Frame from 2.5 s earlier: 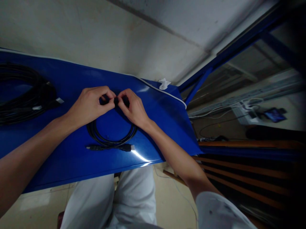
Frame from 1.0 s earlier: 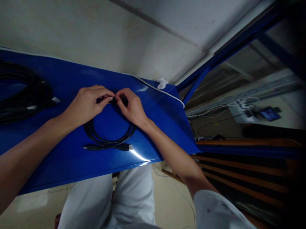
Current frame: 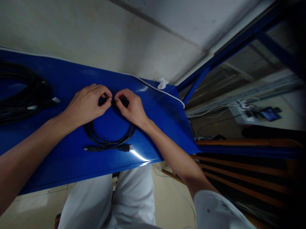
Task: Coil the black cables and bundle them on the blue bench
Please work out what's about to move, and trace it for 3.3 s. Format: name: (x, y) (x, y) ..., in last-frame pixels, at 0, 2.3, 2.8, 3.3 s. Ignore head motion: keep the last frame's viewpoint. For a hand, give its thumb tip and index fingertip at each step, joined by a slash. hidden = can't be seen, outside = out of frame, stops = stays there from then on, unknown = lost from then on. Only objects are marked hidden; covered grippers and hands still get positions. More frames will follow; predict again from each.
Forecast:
bundle of coiled black cables: (20, 93) outside (63, 109) (103, 106)
left hand: (110, 99)/(111, 98) outside unknown
right hand: (115, 98)/(115, 99) outside (63, 135)/(74, 118) (109, 132)/(109, 107)

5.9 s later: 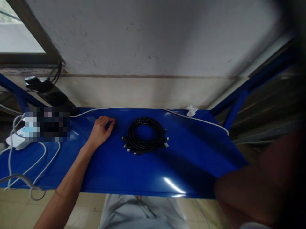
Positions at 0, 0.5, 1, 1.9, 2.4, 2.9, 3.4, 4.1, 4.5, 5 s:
bundle of coiled black cables: (145, 135) (145, 135) (145, 135) (145, 135) (146, 137) (148, 136) (163, 130) (165, 128) stops
left hand: (114, 122)/(116, 122) (115, 124)/(116, 123) (116, 124)/(117, 122) (122, 125)/(122, 120) (140, 122)/(140, 115) (140, 123)/(140, 116) (122, 111)/(124, 111) (119, 110)/(121, 112) stops

